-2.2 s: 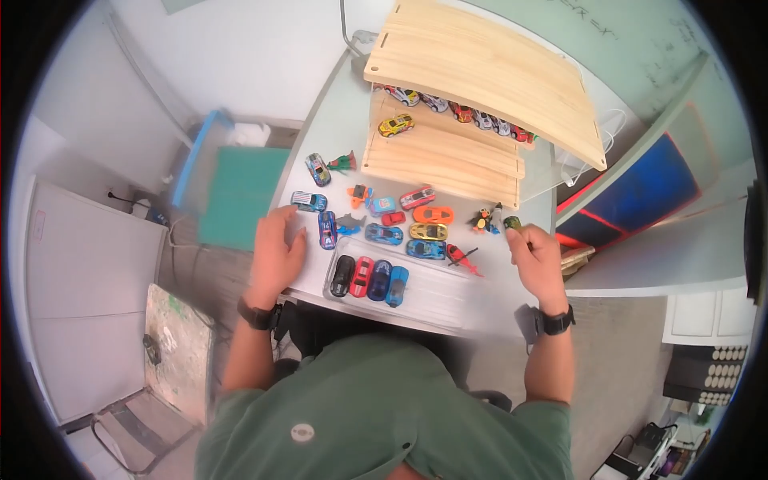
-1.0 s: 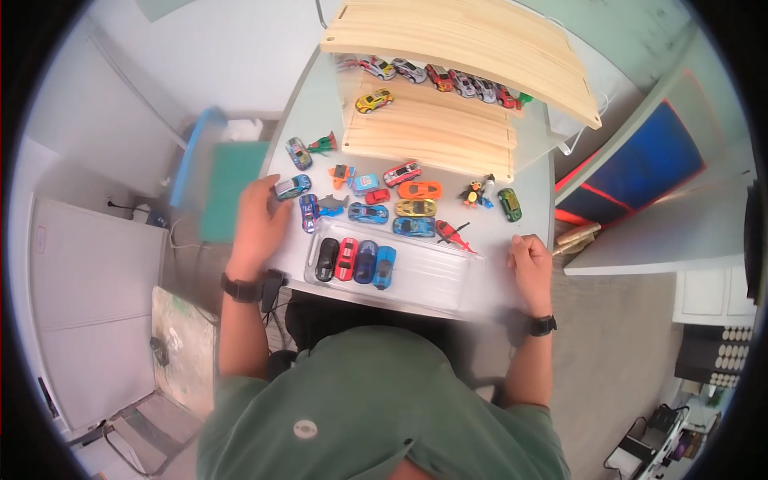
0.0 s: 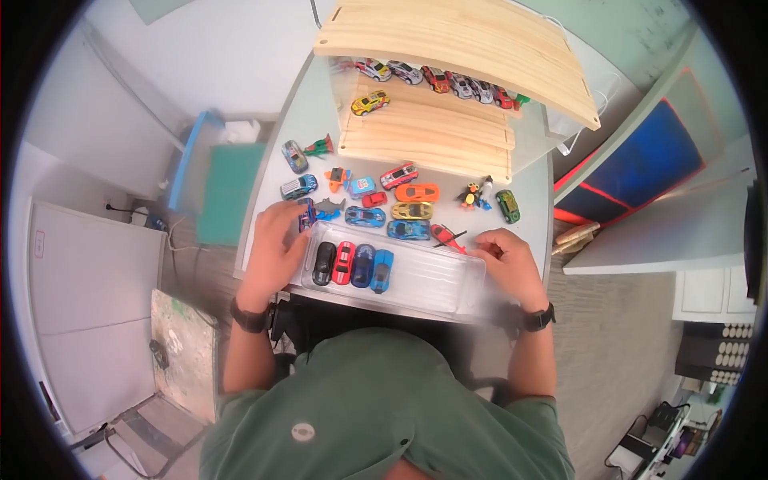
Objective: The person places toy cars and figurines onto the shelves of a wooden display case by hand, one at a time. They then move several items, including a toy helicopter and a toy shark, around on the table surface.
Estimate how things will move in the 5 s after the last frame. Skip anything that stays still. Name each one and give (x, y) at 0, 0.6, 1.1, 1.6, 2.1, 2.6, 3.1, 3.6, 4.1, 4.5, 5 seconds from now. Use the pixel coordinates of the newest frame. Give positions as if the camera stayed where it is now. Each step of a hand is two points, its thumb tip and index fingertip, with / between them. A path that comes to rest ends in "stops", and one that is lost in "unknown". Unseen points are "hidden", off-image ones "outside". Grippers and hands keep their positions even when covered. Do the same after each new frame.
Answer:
red toy helicopter: (445, 238) (445, 236) (443, 233) (443, 233) (443, 233) (460, 238) (477, 238) stops
right hand: (472, 251)/(480, 242) (476, 254)/(470, 246) (469, 251)/(465, 247) (466, 250)/(464, 250) (464, 248)/(462, 252) (480, 251)/(480, 259) (498, 249)/(494, 257) (509, 245)/(500, 253) (513, 245)/(504, 250) (522, 241)/(515, 244) (433, 157)/(434, 144)

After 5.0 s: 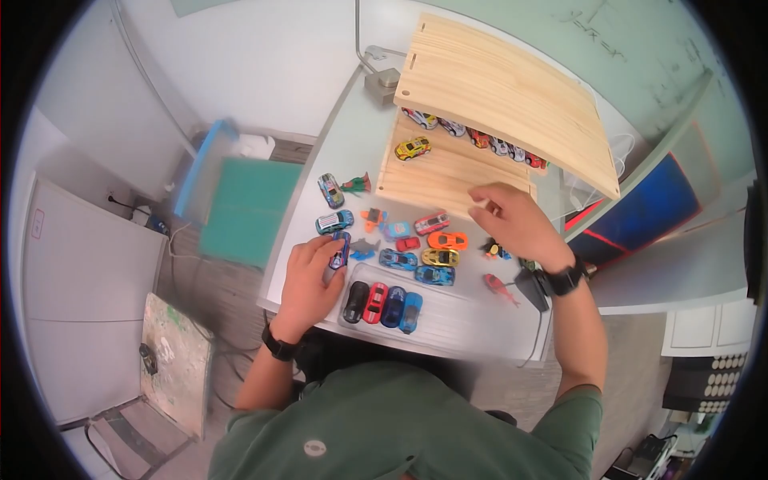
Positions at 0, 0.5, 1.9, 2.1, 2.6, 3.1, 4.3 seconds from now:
right hand: (476, 214)/(475, 200) (413, 167)/(437, 156) (396, 162)/(433, 152) stops

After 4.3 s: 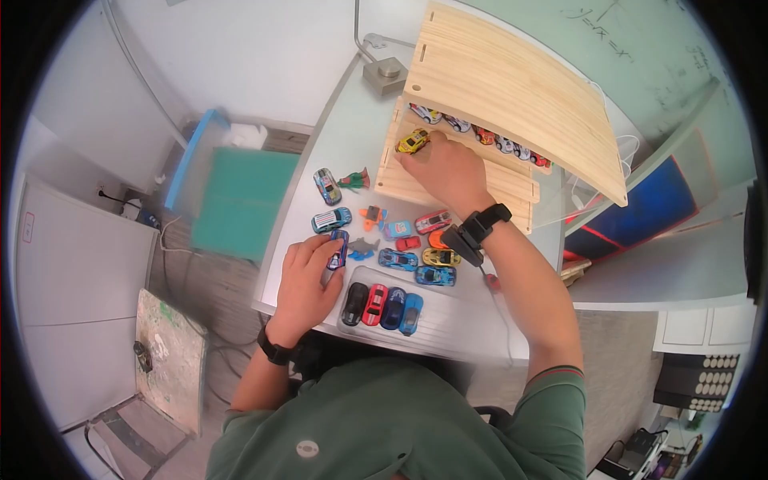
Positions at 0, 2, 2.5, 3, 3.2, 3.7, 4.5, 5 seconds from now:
right hand: (400, 158)/(434, 145) (405, 162)/(435, 143) (401, 157)/(433, 144) (404, 157)/(433, 143) (403, 158)/(433, 143) (406, 161)/(435, 141) (450, 182)/(465, 166) (512, 276)/(520, 252)

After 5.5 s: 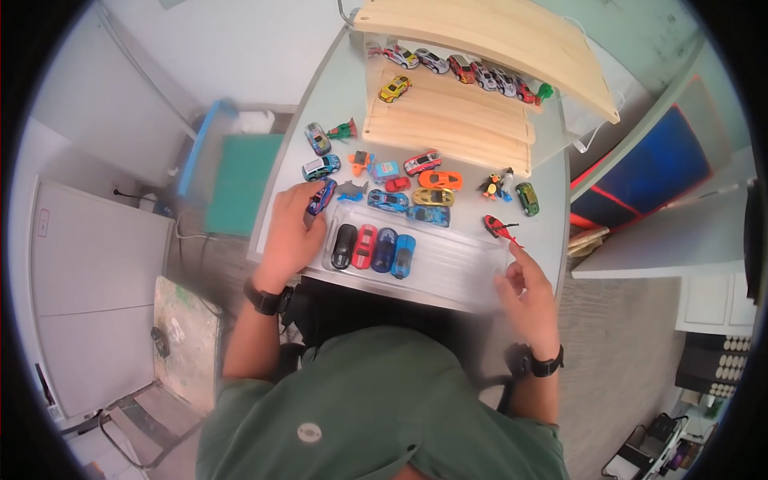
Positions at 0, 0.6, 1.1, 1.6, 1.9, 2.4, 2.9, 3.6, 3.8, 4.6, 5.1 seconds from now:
purple-blue toy race car: (322, 198) (319, 175) (335, 172) (414, 214) (421, 233) (419, 235) (420, 230) (428, 114) (421, 108) (416, 97) (416, 97)
left hand: (319, 216)/(320, 185) (319, 194)/(309, 162) (336, 193)/(323, 158) (411, 237)/(407, 192) (428, 258)/(422, 218) (419, 260)/(424, 230) (407, 250)/(421, 228) (310, 224)/(305, 207) stops
right hand: (497, 282)/(511, 245) (509, 273)/(521, 242) (500, 279)/(510, 248) (444, 268)/(465, 202) (430, 261)/(445, 201) (417, 263)/(433, 206) (417, 258)/(434, 201) (430, 131)/(444, 98) (420, 126)/(433, 96) (414, 111)/(431, 92) (412, 112)/(433, 96)

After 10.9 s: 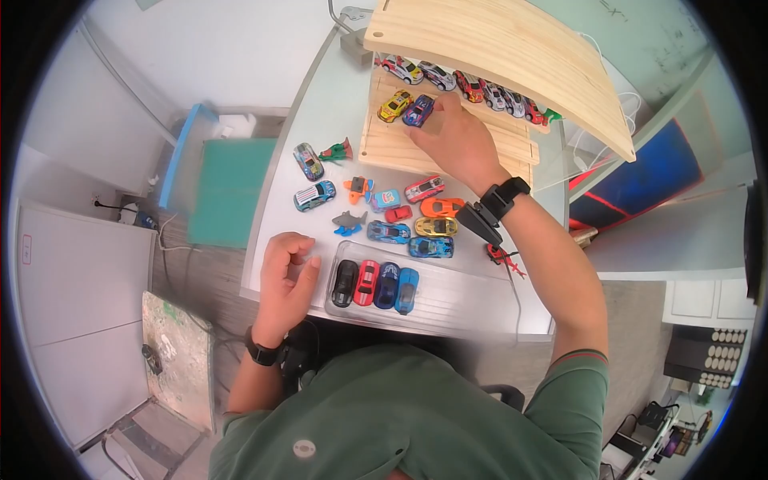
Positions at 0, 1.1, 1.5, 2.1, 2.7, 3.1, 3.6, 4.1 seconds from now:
left hand: (315, 261)/(309, 244) (316, 260)/(312, 245) (310, 253)/(305, 230) (307, 209)/(306, 182) (311, 219)/(304, 190) (289, 214)/(303, 188) (325, 218)/(321, 185) (325, 213)/(321, 190)

